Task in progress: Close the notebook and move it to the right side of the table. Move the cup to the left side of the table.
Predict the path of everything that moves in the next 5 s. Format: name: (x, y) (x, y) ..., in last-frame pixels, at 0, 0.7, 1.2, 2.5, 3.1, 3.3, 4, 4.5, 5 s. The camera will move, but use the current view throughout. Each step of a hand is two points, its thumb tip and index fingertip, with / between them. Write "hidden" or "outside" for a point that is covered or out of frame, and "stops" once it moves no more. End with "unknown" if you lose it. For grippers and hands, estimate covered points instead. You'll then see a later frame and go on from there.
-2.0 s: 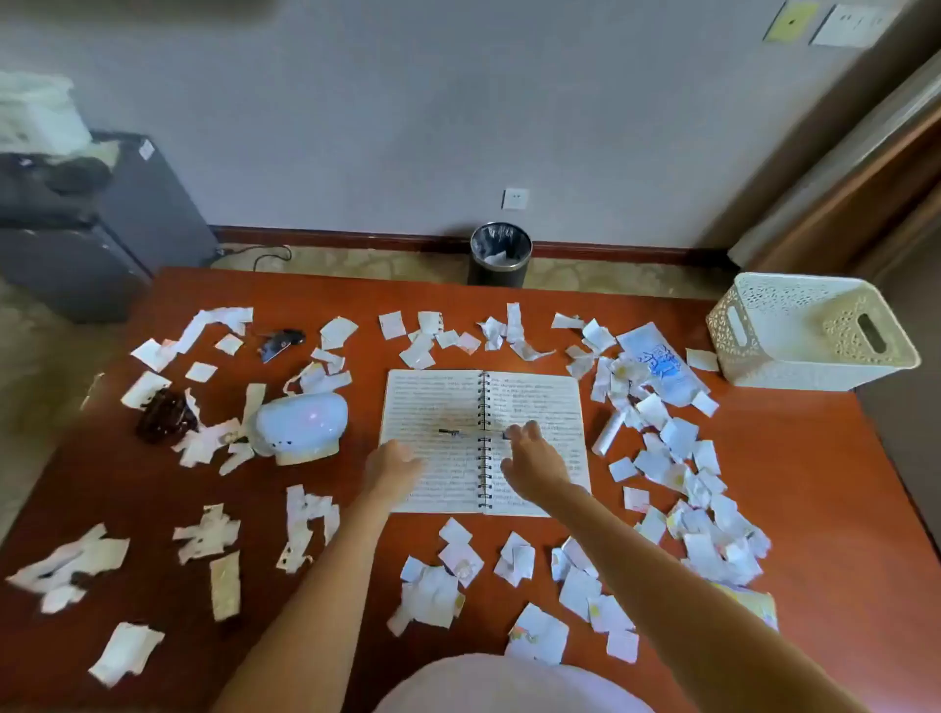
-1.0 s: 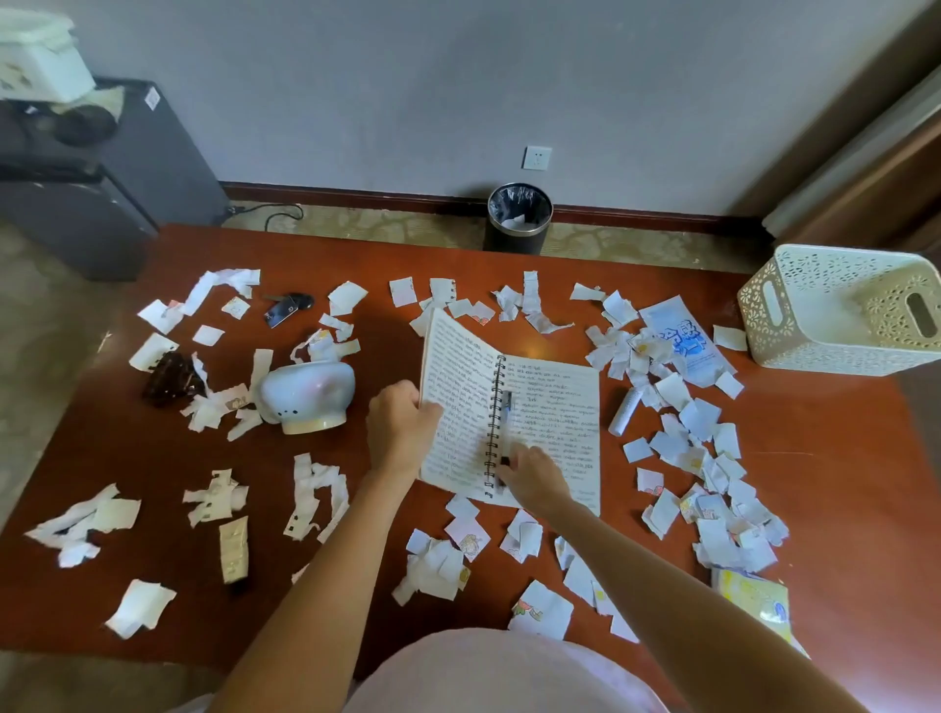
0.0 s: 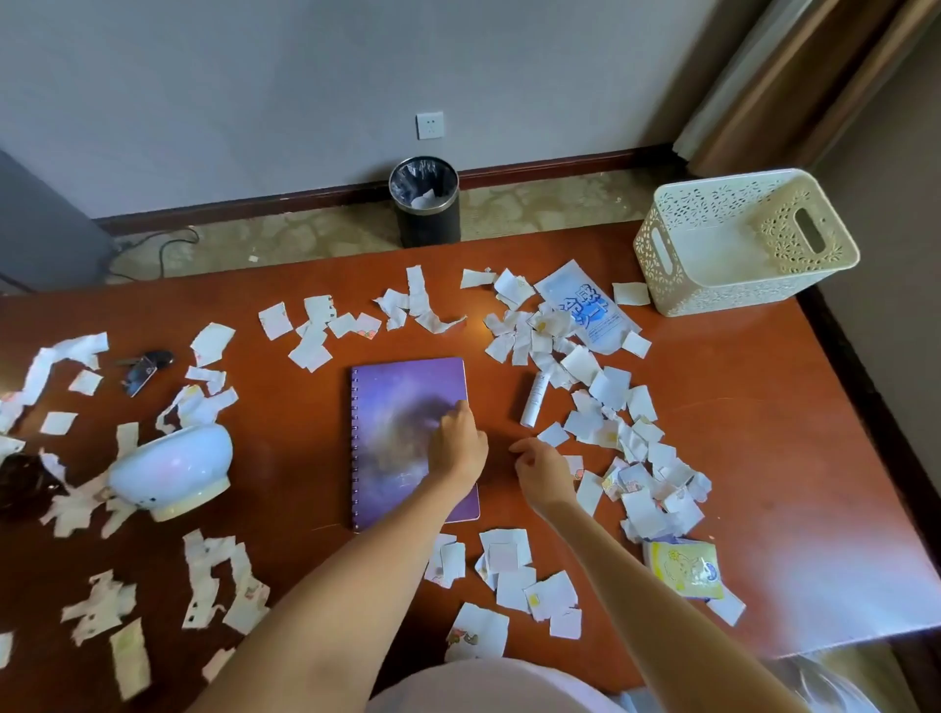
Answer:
purple spiral notebook: (413, 441) (412, 437) (419, 450) (748, 409) (746, 396) stops
pale blue ceramic mug: (172, 469) (172, 469) (172, 469) (172, 469) (172, 469) (172, 469) (172, 469) (207, 457) (197, 467)
left hand: (467, 427)/(464, 414) (363, 465)/(365, 461) (373, 495)/(362, 472) (737, 442)/(711, 420) (736, 440)/(714, 417) (691, 420)/(674, 407) (200, 522)/(173, 485) (195, 499)/(171, 421) (184, 458)/(154, 437)
right hand: (527, 452)/(514, 443) (463, 468)/(469, 454) (471, 492)/(474, 469) (856, 438)/(821, 419) (846, 425)/(836, 400) (776, 412)/(751, 397) (321, 499)/(313, 487) (250, 490)/(251, 475) (248, 485)/(254, 480)

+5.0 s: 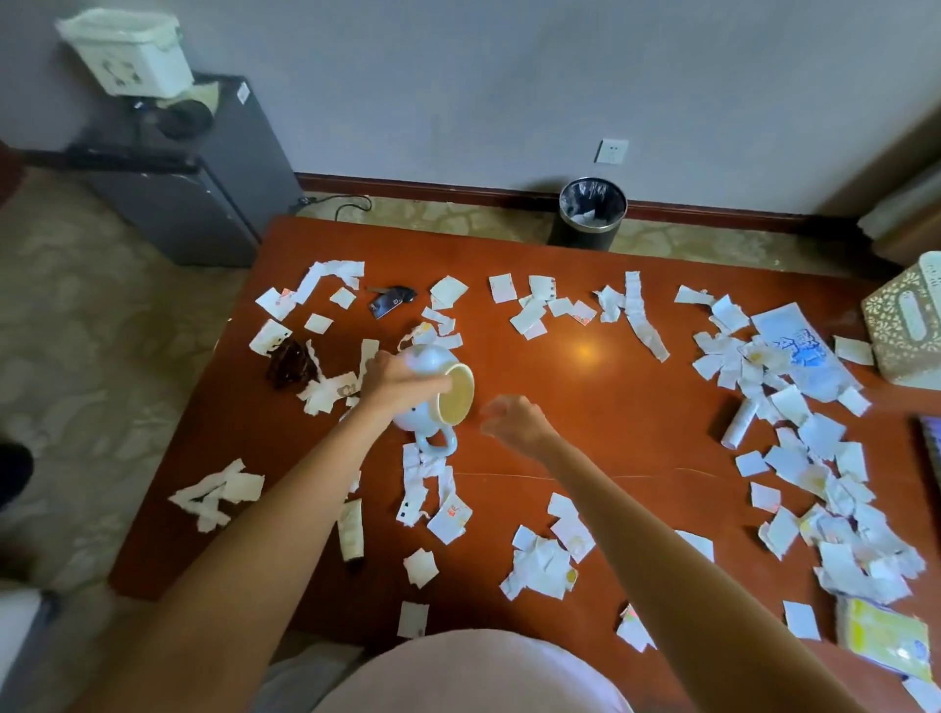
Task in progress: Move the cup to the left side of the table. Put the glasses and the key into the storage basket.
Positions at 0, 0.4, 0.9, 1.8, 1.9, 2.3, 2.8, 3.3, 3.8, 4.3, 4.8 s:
pale blue ceramic mug: (432, 391) (382, 428) (229, 431) (247, 403) stops
brown folded glasses: (291, 363) (291, 363) (291, 363) (291, 363) (291, 363) (291, 363) (299, 371) (307, 341) (309, 318) (497, 418) (730, 467)
black key with tag: (391, 300) (391, 300) (391, 300) (391, 300) (391, 300) (391, 300) (391, 300) (387, 304) (405, 349) (574, 452) (793, 501)
left hand: (448, 378)/(417, 355) (362, 419)/(338, 417) (172, 441)/(182, 427) (201, 410)/(197, 389) (203, 408)/(197, 390) (252, 317)/(243, 292) (291, 349)/(288, 324) (302, 321)/(292, 309) (298, 293)/(308, 294) (496, 399)/(501, 390) (732, 444)/(711, 432)
right hand: (484, 417)/(480, 416) (413, 435)/(423, 446) (254, 428)/(266, 434) (280, 389)/(285, 390) (281, 389)/(289, 388) (332, 367)/(333, 365) (406, 297)/(399, 275) (401, 299)/(407, 304) (401, 301)/(394, 316) (593, 408)/(583, 428) (795, 454)/(791, 467)

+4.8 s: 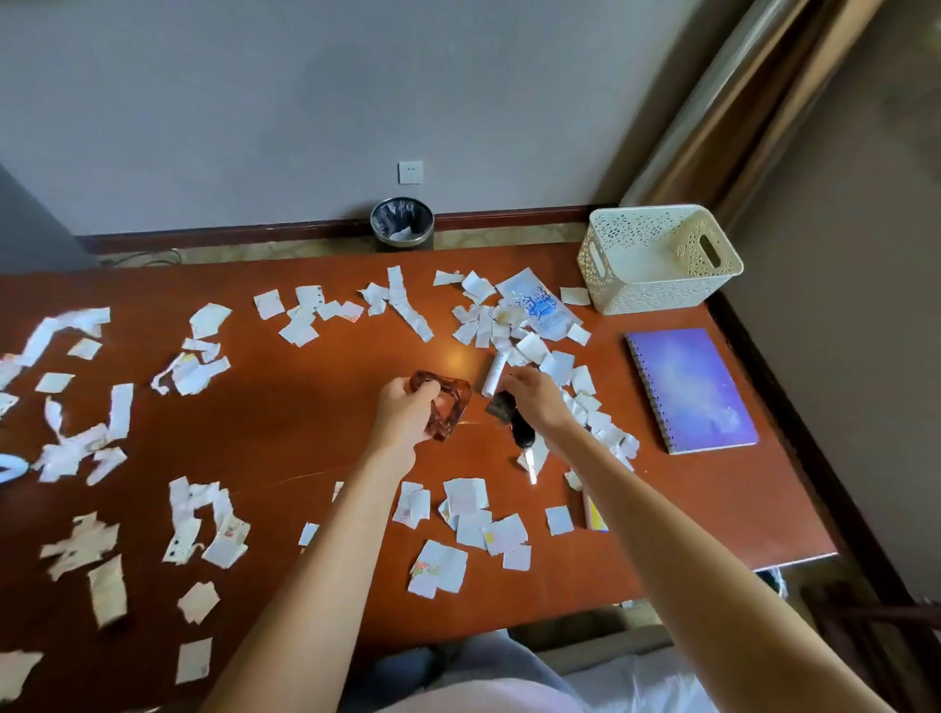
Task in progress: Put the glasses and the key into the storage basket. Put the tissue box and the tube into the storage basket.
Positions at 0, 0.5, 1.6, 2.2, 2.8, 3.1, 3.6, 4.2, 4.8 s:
brown folded glasses: (443, 404) (569, 332) (629, 275) (625, 282) (620, 277) stops
black key with tag: (515, 420) (616, 358) (641, 273) (643, 289) (637, 287) (635, 282) (619, 290) (632, 278) (632, 278)
left hand: (434, 384)/(429, 380) (565, 306)/(548, 309) (607, 266)/(603, 268) (608, 266)/(608, 270) (611, 270)/(622, 271) (611, 263)/(614, 262) (603, 261)/(603, 265) (626, 234)/(645, 238) (595, 490)/(578, 501)
right hand: (503, 381)/(502, 392) (606, 338)/(605, 340) (646, 260)/(636, 265) (639, 278)/(636, 272) (650, 299)/(661, 288) (643, 289)/(651, 277) (627, 285)/(627, 288) (661, 252)/(651, 252) (634, 487)/(623, 471)

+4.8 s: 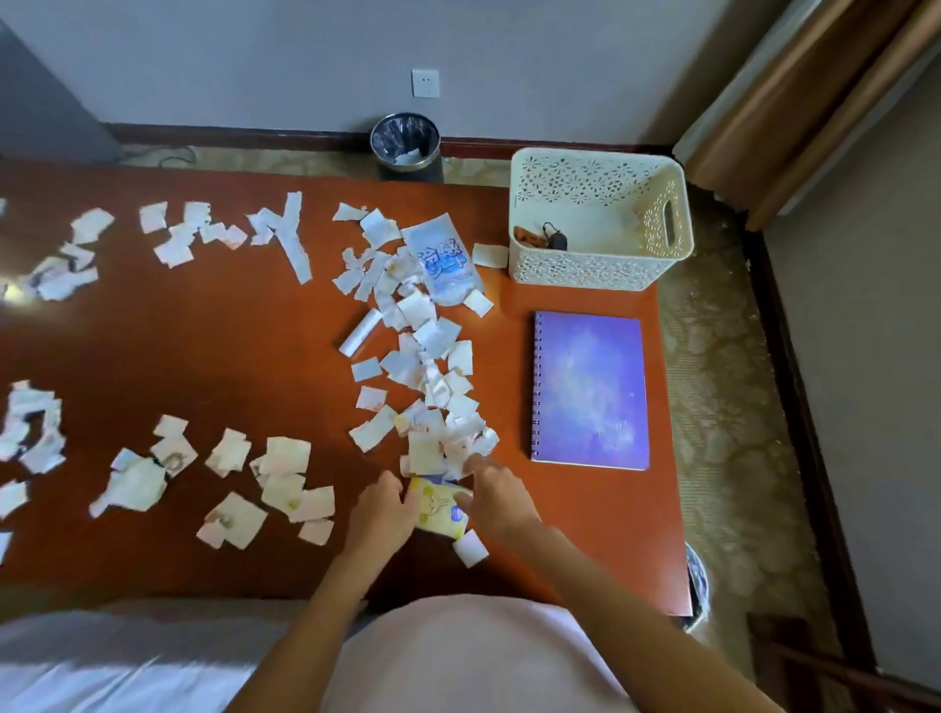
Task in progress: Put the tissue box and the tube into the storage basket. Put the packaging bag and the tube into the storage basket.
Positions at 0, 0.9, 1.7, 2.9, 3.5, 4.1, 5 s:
yellow tissue pack: (438, 507) (314, 366) (322, 271) (589, 253) (593, 255) (589, 248) (589, 248)
small white cylindrical tube: (360, 332) (360, 332) (389, 243) (621, 258) (622, 259) (616, 250) (616, 250)
left hand: (413, 483)/(400, 488) (325, 361)/(308, 366) (311, 260)/(306, 264) (550, 220)/(560, 213) (567, 229)/(587, 230) (563, 205)/(588, 199) (426, 269)/(425, 268)
right hand: (462, 489)/(466, 467) (408, 341)/(401, 331) (378, 254)/(389, 254) (606, 248)/(610, 241) (626, 241)/(611, 243) (633, 226)/(626, 218) (464, 279)/(471, 271)

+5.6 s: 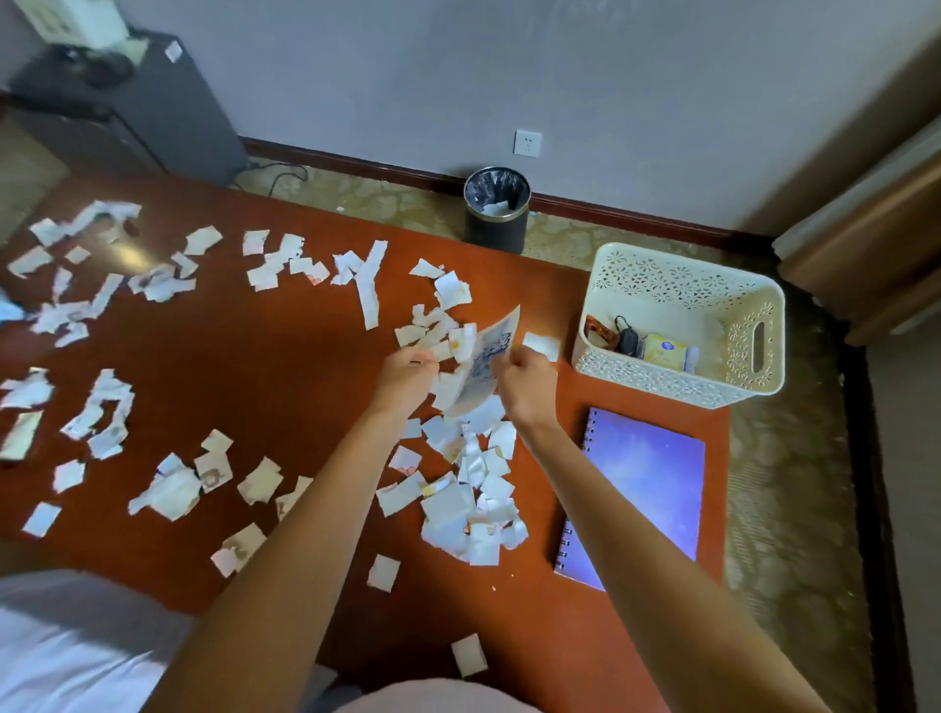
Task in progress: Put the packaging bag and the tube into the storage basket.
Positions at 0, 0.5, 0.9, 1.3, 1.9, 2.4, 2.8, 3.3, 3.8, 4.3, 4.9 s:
white and blue packaging bag: (484, 362) (238, 418) (43, 401) (1, 394) (84, 365) (471, 329) (720, 293) (709, 287) (735, 274) (745, 269) (743, 264)
cream tube with black cap: (19, 437) (19, 437) (19, 437) (26, 426) (115, 327) (466, 287) (622, 273) (638, 282) (654, 289) (665, 311) (669, 315)
left hand: (429, 360)/(433, 353) (240, 410)/(248, 399) (60, 410)/(82, 411) (39, 435)/(15, 409) (124, 320)/(147, 322) (473, 303)/(475, 301) (615, 290)/(617, 279) (626, 296)/(612, 271) (641, 318)/(639, 289) (646, 326)/(647, 314) (656, 333)/(643, 324)
right hand: (500, 363)/(495, 379) (277, 412)/(275, 407) (123, 387)/(140, 381) (101, 381)/(119, 378) (220, 358)/(235, 356) (558, 340)/(554, 361) (729, 344)/(726, 334) (682, 332)/(679, 331) (711, 359)/(695, 359) (720, 357)/(713, 354) (706, 357)/(703, 359)

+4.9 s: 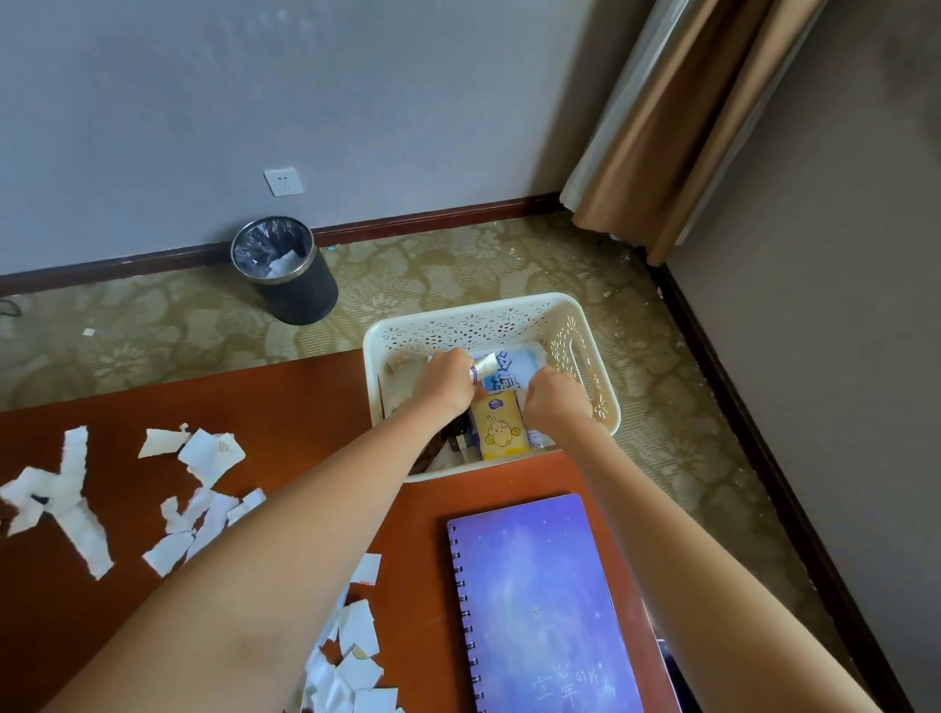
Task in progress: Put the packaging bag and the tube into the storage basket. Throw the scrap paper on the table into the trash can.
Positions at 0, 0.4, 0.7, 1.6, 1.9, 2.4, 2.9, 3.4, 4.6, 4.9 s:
white and blue packaging bag: (507, 369) (489, 372) (489, 372) (488, 374) (488, 373) (486, 373) (486, 383) (477, 438) hidden hidden
cream tube with black cap: (484, 368) (495, 362) (527, 351) (546, 360) (549, 419) (549, 419) (549, 419) (549, 419) hidden hidden
pile of paper scraps: (343, 687) (343, 687) (343, 687) (343, 687) (343, 687) (343, 687) (343, 687) (343, 687) outside outside
left hand: (482, 387)/(466, 379) (484, 377)/(475, 380) (522, 372)/(519, 364) (481, 387)/(480, 371) (480, 393)/(492, 379) (474, 404)/(477, 377) (467, 407)/(469, 365) (262, 628)/(276, 580) outside outside
right hand: (541, 395)/(540, 393) (545, 390)/(540, 394) (525, 336)/(524, 342) (584, 327)/(568, 332) (550, 366)/(548, 366) (563, 377)/(552, 365) (563, 386)/(558, 371) (420, 632)/(407, 589) outside outside

